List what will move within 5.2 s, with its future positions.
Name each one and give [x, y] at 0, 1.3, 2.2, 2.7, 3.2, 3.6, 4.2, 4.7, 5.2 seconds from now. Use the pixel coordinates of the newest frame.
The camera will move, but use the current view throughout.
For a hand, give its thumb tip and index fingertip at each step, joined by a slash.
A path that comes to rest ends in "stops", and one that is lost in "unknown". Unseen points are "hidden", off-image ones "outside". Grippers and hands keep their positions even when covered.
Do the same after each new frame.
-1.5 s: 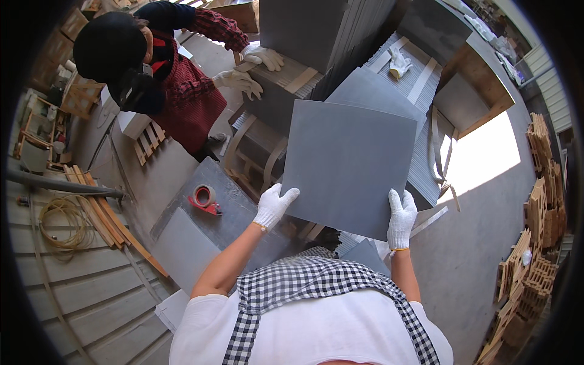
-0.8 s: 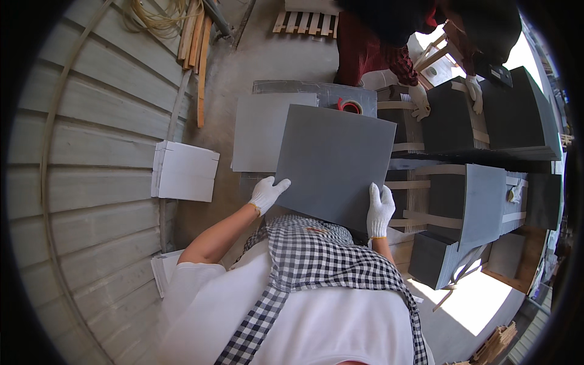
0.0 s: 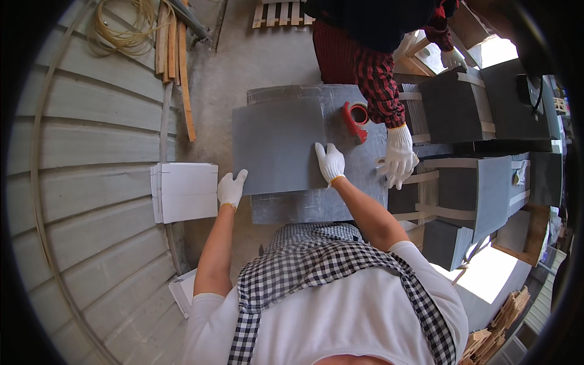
gray square tile: hidden [457, 98] [457, 98] [457, 98] [297, 97] [313, 132] [400, 170] [416, 190] [407, 190]
left hand: [245, 170]/[235, 180] [249, 152]/[238, 158] [348, 156]/[329, 139] [302, 125]/[294, 121] [300, 144]/[304, 138] [303, 190]/[313, 183] [376, 205]/[382, 208] [381, 212]/[375, 235] [344, 191]/[344, 201]
right hand: [318, 144]/[326, 150] [316, 180]/[324, 178] [422, 179]/[410, 178] [394, 124]/[378, 124] [371, 153]/[360, 147] [370, 164]/[364, 162] [436, 215]/[433, 208] [446, 224]/[442, 218] [434, 225]/[433, 219]

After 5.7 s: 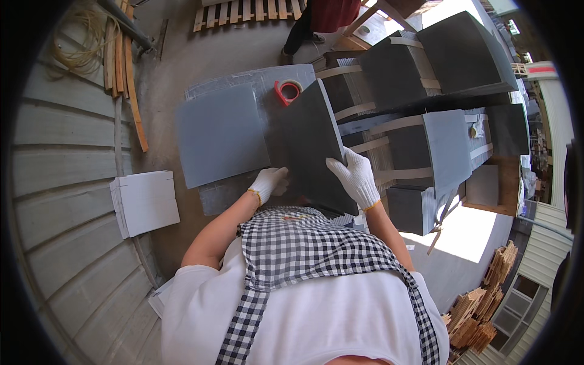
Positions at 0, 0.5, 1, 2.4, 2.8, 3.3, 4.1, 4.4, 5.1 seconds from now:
gray square tile: [312, 146] [287, 148] [298, 157] [312, 150] [302, 144] [302, 145] [302, 144] [304, 143] [296, 142]
left hand: [285, 173]/[284, 177] [330, 135]/[324, 112] [342, 136]/[336, 122] [337, 134]/[299, 96] [321, 134]/[278, 112] [313, 138]/[272, 118] [313, 139]/[272, 118] [319, 156]/[284, 138] [302, 153]/[288, 156]
right hand: [329, 161]/[334, 155] [310, 160]/[314, 152] [337, 189]/[346, 183] [338, 181]/[343, 181] [314, 184]/[310, 185] [309, 184]/[306, 184] [311, 182]/[306, 188] [309, 186]/[306, 189] [304, 181]/[302, 179]

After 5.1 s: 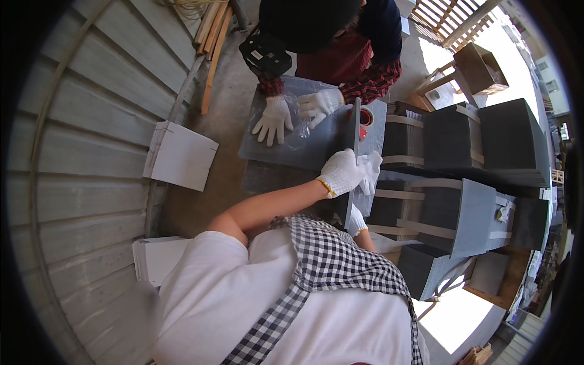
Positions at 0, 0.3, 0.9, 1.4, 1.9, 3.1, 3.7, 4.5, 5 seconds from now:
gray square tile: [350, 164] [346, 165] [373, 176] [377, 175] [359, 164] [294, 123] [292, 123] [293, 128] [289, 124]
left hand: [363, 166]/[349, 164] [352, 161]/[336, 160] [334, 152]/[340, 154] [325, 158]/[329, 159] [294, 145]/[288, 128] [311, 164]/[305, 154] [308, 193]/[310, 173] [285, 160]/[295, 175] [324, 167]/[323, 180]
right hand: [344, 199]/[341, 199] [358, 190]/[349, 187] [420, 216]/[418, 211] [417, 208]/[418, 210] [400, 192]/[405, 193] [316, 118]/[314, 119] [324, 139]/[322, 142] [335, 162]/[337, 166] [403, 227]/[397, 230]

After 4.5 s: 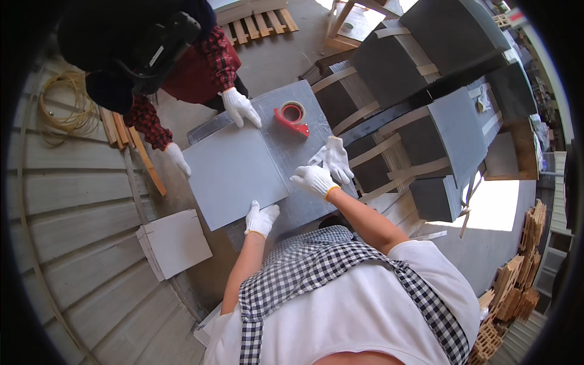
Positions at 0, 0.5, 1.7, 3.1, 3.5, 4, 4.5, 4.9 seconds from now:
gray square tile: [459, 133] [459, 133] [472, 127] [377, 142] [330, 166] [327, 169] [311, 157] [319, 157]
left hand: [252, 200]/[270, 203] [288, 184]/[296, 192] [457, 131]/[455, 132] [326, 154]/[334, 148] [303, 166]/[296, 165] [317, 175]/[303, 167] [311, 184]/[308, 183] [305, 189]/[306, 189]
right hand: [292, 178]/[298, 176] [395, 183]/[392, 188] [468, 177]/[462, 178] [434, 144]/[424, 148] [359, 181]/[358, 179] [344, 189]/[347, 185] [335, 187]/[343, 182] [332, 187]/[340, 182]

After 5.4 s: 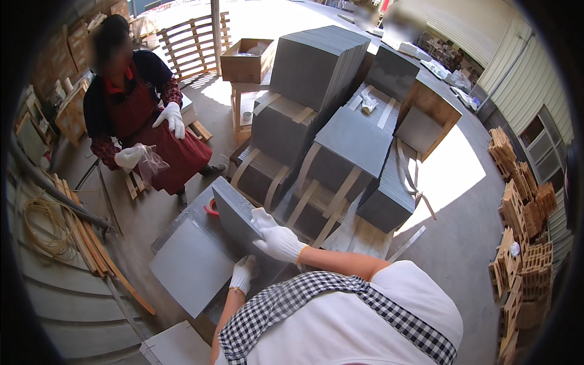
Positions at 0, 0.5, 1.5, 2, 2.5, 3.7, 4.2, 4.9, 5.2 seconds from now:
gray square tile: [242, 222] [230, 222] [226, 254] [230, 253] [220, 250] [179, 270] [194, 266] stops
left hand: [251, 255]/[255, 256] [248, 233]/[236, 230] [224, 260]/[219, 265] [205, 273]/[206, 268] [195, 266]/[201, 264] [239, 288]/[223, 282] [223, 300]/[216, 301] [184, 296]/[188, 303] [187, 297]/[190, 304]
right hand: [257, 243]/[265, 238] [252, 244]/[259, 237] [259, 263]/[257, 256] [271, 226]/[267, 230] [248, 235]/[247, 238] [186, 255]/[187, 255] [211, 250]/[217, 248] [231, 272]/[227, 255] [237, 285]/[226, 263]

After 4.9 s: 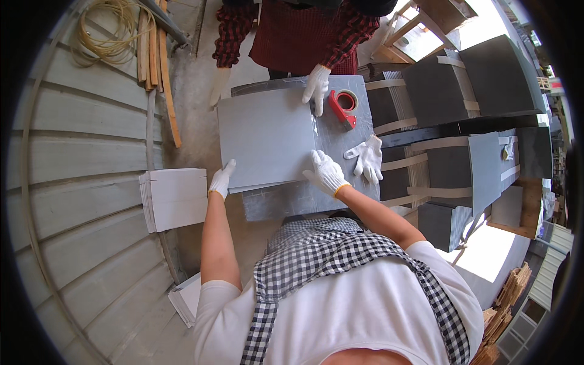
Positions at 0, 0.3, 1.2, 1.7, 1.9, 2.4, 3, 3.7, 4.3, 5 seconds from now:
stack of gray tiles: [267, 141] [268, 143] [351, 118] [347, 127] [342, 122] [332, 116] [341, 115] [338, 115] [345, 121] [345, 118]
left hand: [233, 160]/[229, 167] [235, 163]/[229, 169] [352, 146]/[306, 124] [335, 135]/[382, 123] [335, 140]/[370, 126] [332, 142]/[369, 129] [335, 141]/[364, 127] [339, 138]/[366, 126] [341, 129]/[360, 123] [337, 139]/[359, 124]
right hand: [306, 173]/[314, 155] [300, 190]/[308, 163] [308, 175]/[338, 150] [332, 166]/[360, 161] [350, 180]/[359, 164] [363, 165]/[356, 153] [370, 168]/[365, 159] [335, 154]/[382, 163] [332, 151]/[367, 159] [332, 154]/[366, 161]

